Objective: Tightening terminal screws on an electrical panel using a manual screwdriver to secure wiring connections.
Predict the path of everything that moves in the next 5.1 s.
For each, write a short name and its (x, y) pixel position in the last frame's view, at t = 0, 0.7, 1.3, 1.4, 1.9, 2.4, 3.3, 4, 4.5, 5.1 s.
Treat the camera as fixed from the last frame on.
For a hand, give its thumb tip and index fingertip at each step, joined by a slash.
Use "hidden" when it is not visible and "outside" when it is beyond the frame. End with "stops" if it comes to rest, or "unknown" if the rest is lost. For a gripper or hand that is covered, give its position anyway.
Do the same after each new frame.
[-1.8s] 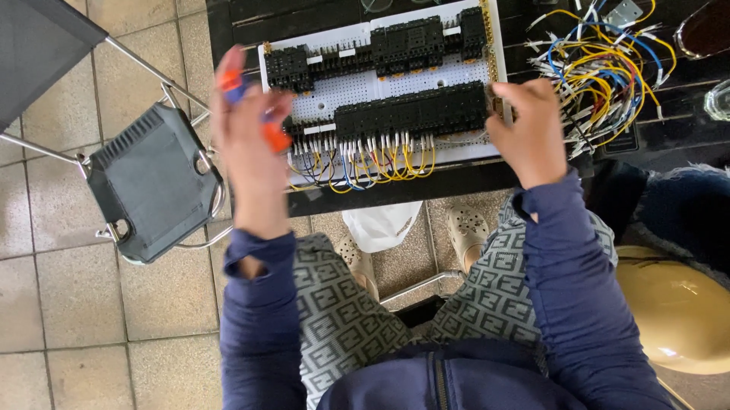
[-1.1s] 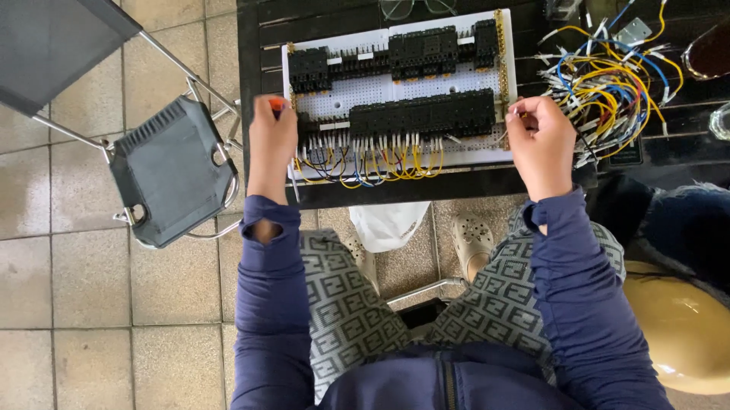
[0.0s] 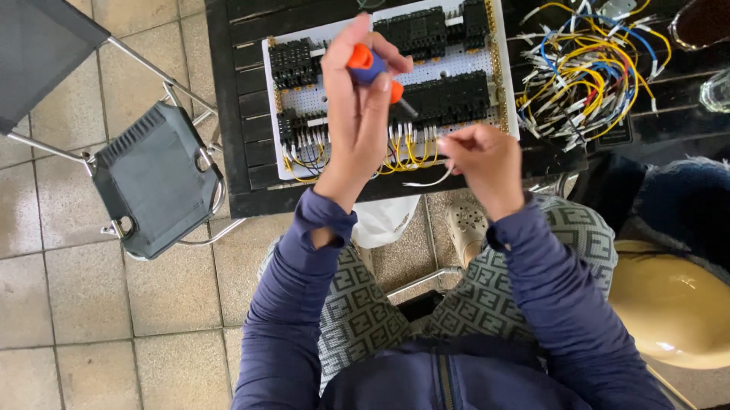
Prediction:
blue and orange screwdriver: (381, 80) (393, 82) (428, 95) (422, 95) (404, 80) (420, 95) (416, 97) (412, 95) (420, 75) (424, 77)
short white jumper wire: (440, 180) (414, 178) (409, 178) stops
left hand: (377, 78)/(366, 29) (400, 88)/(404, 46) (439, 102)/(447, 48) (423, 92)/(443, 48) (443, 84)/(438, 53) (439, 93)/(438, 41) (438, 84)/(435, 50) (438, 84)/(425, 43) (418, 81)/(427, 49) (425, 79)/(435, 44)
right hand: (447, 144)/(449, 148) (423, 139)/(422, 146) (420, 137)/(442, 160) (420, 139)/(433, 158) (417, 136)/(427, 154) (422, 137)/(442, 161) (420, 139)/(430, 156) (423, 141)/(427, 153) stops

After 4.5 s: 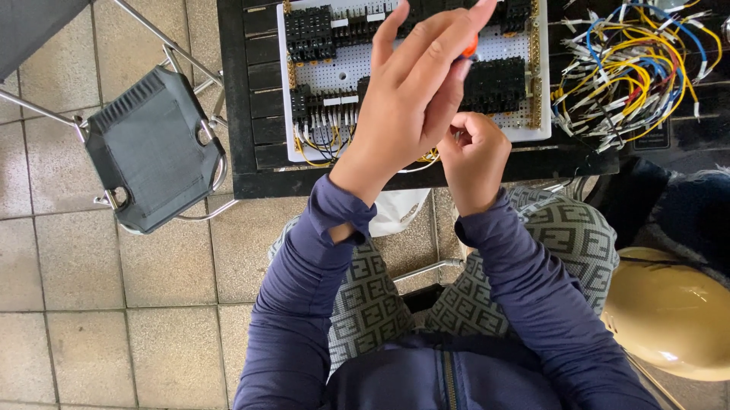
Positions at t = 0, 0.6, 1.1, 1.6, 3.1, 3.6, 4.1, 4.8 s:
blue and orange screwdriver: (465, 55) (471, 58) (468, 61) (458, 55) (490, 83) (491, 85) (494, 80) (513, 84)
short white jumper wire: (428, 166) (428, 167) (427, 168) (450, 161) (466, 151) hidden hidden hidden
left hand: (461, 61)/(480, 24) (470, 59)/(491, 18) (470, 58)/(490, 11) (459, 53)/(479, 5) (490, 87)/(522, 45) (515, 100)/(550, 51) (514, 88)/(550, 47) (504, 79)/(549, 48)
right hand: (447, 129)/(449, 141) (447, 128)/(448, 141) (442, 131)/(444, 134) (461, 177)/(448, 159) (480, 132)/(471, 140) (487, 142)/(482, 162) (491, 134)/(495, 156) (476, 129)/(474, 127)

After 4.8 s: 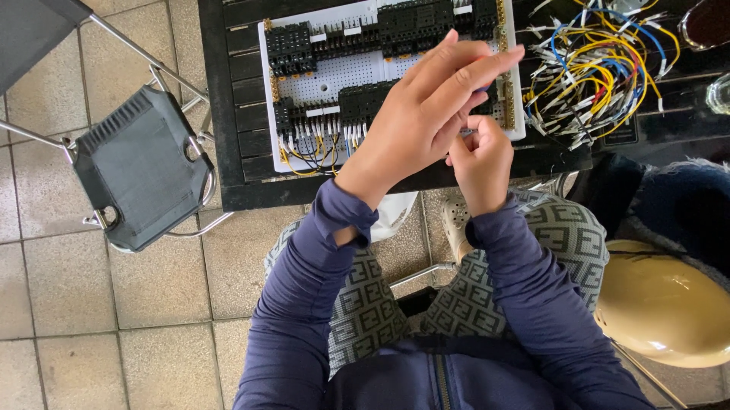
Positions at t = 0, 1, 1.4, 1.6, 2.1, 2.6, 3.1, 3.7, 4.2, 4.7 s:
blue and orange screwdriver: (480, 89) (399, 41) (393, 52) (398, 52) (395, 65) (418, 79) (437, 86) (433, 85) (412, 82) (429, 88)
short yellow jumper wire: hidden hidden hidden hidden hidden (610, 66) (688, 37) (607, 53) (461, 131) (456, 151)
left hand: (473, 85)/(509, 55) (390, 43)/outside (379, 55)/(363, 8) (386, 55)/(373, 11) (379, 68)/(372, 15) (406, 79)/(415, 32) (432, 92)/(446, 53) (425, 87)/(437, 47) (403, 84)/(411, 40) (419, 88)/(440, 51)
right hand: (455, 133)/(452, 131) outside/(500, 378) outside/(512, 403) outside/(505, 407) (592, 95)/(578, 81) (594, 78)/(592, 82) (679, 33)/(675, 36) (625, 41)/(611, 47) (453, 126)/(453, 128) (442, 139)/(444, 146)

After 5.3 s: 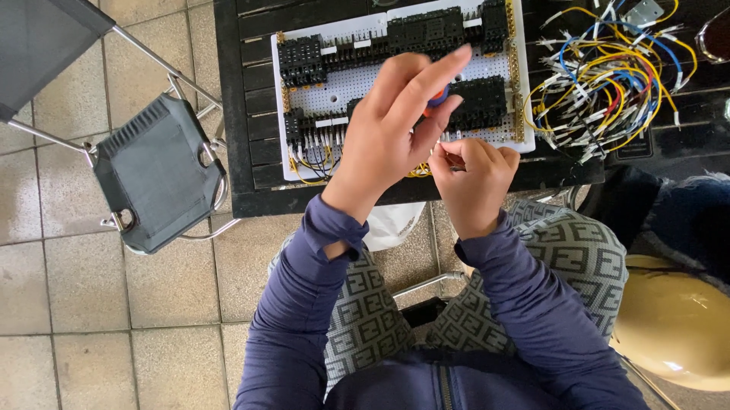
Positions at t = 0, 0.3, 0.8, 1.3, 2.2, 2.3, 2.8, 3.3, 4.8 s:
blue and orange screwdriver: (436, 98) (442, 103) (437, 106) (426, 94) (443, 90) (442, 94) (437, 97) (436, 86) (473, 105)
left hand: (449, 95)/(456, 54) (450, 101)/(465, 62) (458, 101)/(462, 64) (457, 97)/(456, 57) (445, 92)/(461, 57) (444, 100)/(465, 62) (449, 94)/(461, 59) (439, 91)/(455, 50) (478, 113)/(496, 88)
right hand: (446, 147)/(444, 159) (454, 149)/(449, 166) (453, 148)/(449, 168) (448, 143)/(447, 164) (447, 141)/(444, 158) (454, 144)/(451, 162) (449, 143)/(446, 159) (449, 144)/(463, 142) (466, 142)/(465, 144)

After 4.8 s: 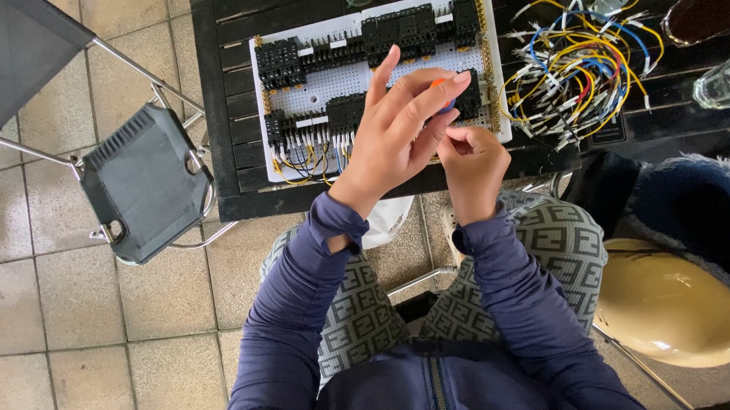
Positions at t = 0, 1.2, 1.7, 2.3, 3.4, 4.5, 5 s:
short yellow jumper wire: (443, 157) (444, 159) (437, 159) hidden hidden hidden (427, 158)
short yellow jumper wire: (502, 105) (502, 105) (502, 105) hidden hidden hidden (513, 71)
left hand: (450, 106)/(463, 80) (451, 97)/(470, 62) (477, 102)/(477, 64) (463, 97)/(485, 64) (463, 99)/(482, 60) (467, 93)/(477, 45) (467, 101)/(464, 54)
right hand: (446, 136)/(444, 138) (449, 140)/(443, 137) (449, 143)/(444, 150) (454, 138)/(456, 157) (449, 128)/(454, 127) (476, 122)/(474, 117) (497, 88)/(505, 99)

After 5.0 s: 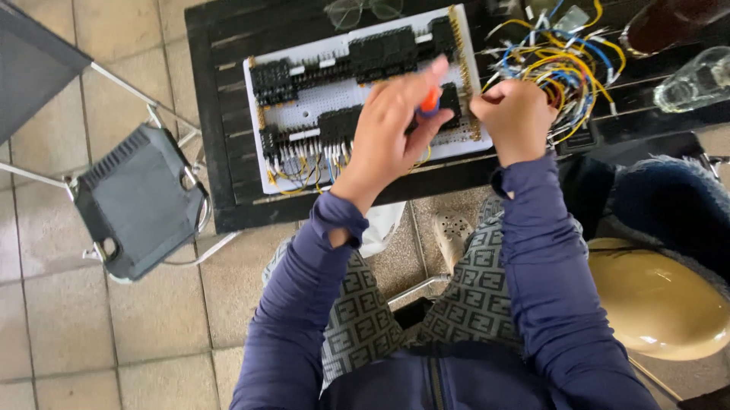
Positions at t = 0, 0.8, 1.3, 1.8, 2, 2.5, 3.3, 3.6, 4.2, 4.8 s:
blue and orange screwdriver: (429, 102) (377, 88) (379, 90) (402, 97) (396, 96) (398, 103) (399, 90) (398, 89) (397, 88) (413, 98)
short yellow jumper wire: (488, 84) (476, 115) (437, 150) (432, 158) (424, 159) (412, 161) (410, 158) (409, 157) (410, 159) (428, 158)
left hand: (447, 111)/(440, 68) (404, 97)/(370, 48) (399, 100)/(376, 49) (425, 107)/(412, 54) (407, 95)/(405, 55) (414, 102)/(413, 62) (403, 98)/(407, 59) (398, 94)/(405, 56) (409, 89)/(408, 52) (433, 104)/(419, 71)
right hand: (476, 101)/(484, 111) (460, 102)/(464, 116) (426, 154)/(425, 143) (430, 154)/(430, 162) (421, 152)/(419, 157) (413, 153)/(419, 162) (409, 148)/(417, 158) (407, 149)/(415, 157) (411, 147)/(410, 152) (436, 148)/(440, 155)

